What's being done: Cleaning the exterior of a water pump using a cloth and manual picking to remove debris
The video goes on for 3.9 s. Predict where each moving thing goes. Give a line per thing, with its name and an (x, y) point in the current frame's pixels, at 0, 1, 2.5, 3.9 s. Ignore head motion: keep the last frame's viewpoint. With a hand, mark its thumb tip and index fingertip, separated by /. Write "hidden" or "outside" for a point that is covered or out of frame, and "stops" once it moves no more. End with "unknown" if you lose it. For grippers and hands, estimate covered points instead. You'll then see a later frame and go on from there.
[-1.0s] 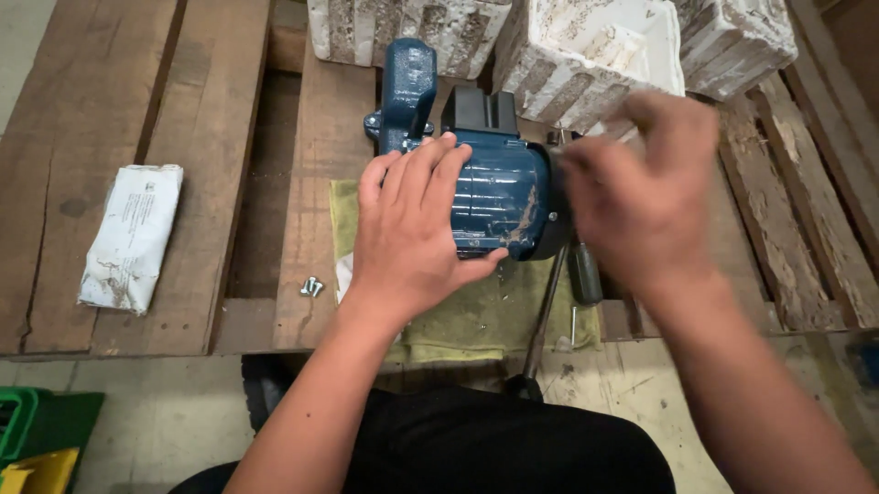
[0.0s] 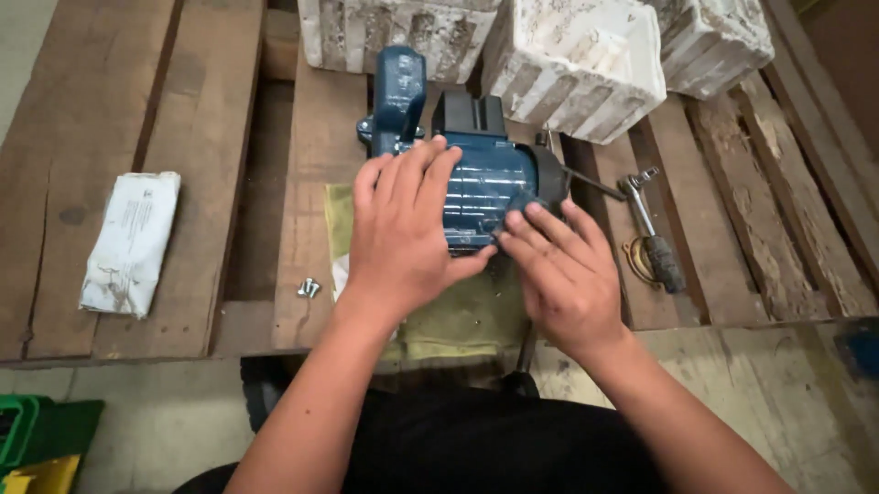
left hand: (493, 248)/(457, 154) (494, 254)/(432, 134) (482, 255)/(385, 128) (483, 253)/(396, 130)
right hand: (520, 243)/(504, 230) (501, 236)/(485, 222) (467, 202)/(448, 202) (466, 163)/(456, 170)

